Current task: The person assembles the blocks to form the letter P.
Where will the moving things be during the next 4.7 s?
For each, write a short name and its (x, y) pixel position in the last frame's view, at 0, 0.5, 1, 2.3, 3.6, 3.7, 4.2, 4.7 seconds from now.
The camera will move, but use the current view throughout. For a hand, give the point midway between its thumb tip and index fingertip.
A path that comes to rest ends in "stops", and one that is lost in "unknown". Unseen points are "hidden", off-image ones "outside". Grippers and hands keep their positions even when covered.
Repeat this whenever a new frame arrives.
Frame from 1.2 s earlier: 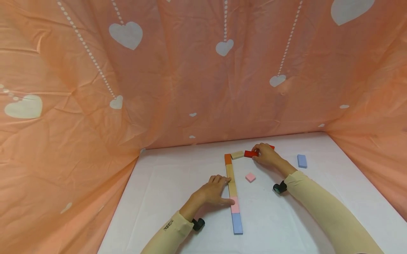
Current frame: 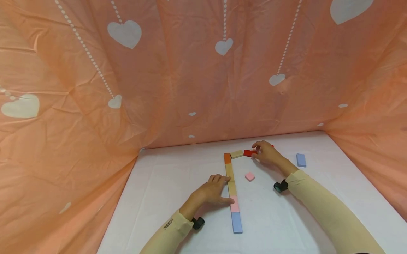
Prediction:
red rectangular block: (272, 147) (272, 147) (269, 149) (268, 156) (262, 161) stops
right hand: (250, 152) (261, 147) (266, 150) (264, 157) (258, 162) stops

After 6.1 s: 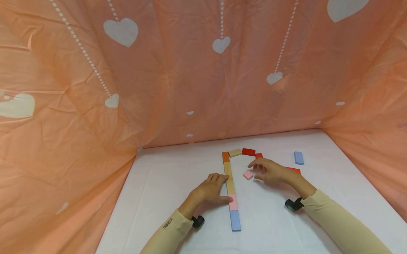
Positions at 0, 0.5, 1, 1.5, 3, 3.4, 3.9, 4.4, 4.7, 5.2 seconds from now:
small pink square block: (248, 175) (248, 175) (248, 175) (245, 175) (237, 176) stops
right hand: (249, 173) (246, 175) (246, 176) (243, 177) (235, 178) (235, 178) (236, 178) (247, 177) (255, 175) (270, 170)

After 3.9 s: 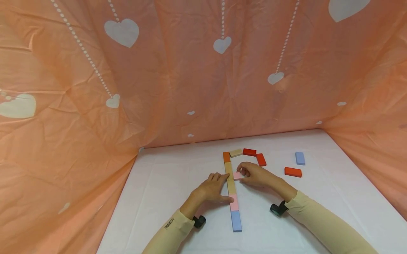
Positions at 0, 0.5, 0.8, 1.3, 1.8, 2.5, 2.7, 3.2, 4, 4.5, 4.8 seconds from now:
orange-red rectangular block: (293, 171) (293, 171) (293, 171) (293, 171) (293, 171) (293, 171) (293, 171) (285, 172) (267, 170) (256, 172) (252, 173)
right hand: (237, 178) (248, 177) (256, 176) (270, 170) (283, 170) (291, 174) (291, 174) (282, 175) (263, 173) (254, 174) (249, 175)

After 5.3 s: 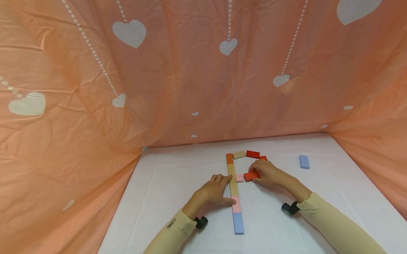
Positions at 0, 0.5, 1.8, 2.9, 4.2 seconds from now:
right hand: (249, 178) (247, 178) (249, 177) (265, 167) (293, 160)

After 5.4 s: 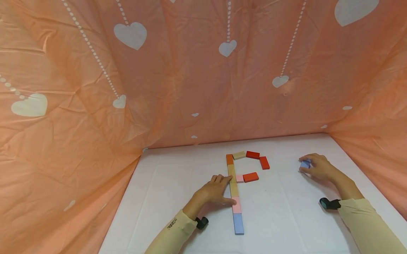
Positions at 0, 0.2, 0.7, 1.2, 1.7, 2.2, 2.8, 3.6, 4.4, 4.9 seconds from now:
light blue rectangular block: (305, 164) (305, 165) (305, 166) (303, 166) (294, 167) (286, 168) (277, 170) (268, 173) stops
right hand: (298, 166) (299, 167) (302, 167) (300, 168) (291, 169) (283, 170) (273, 172) (263, 175) stops

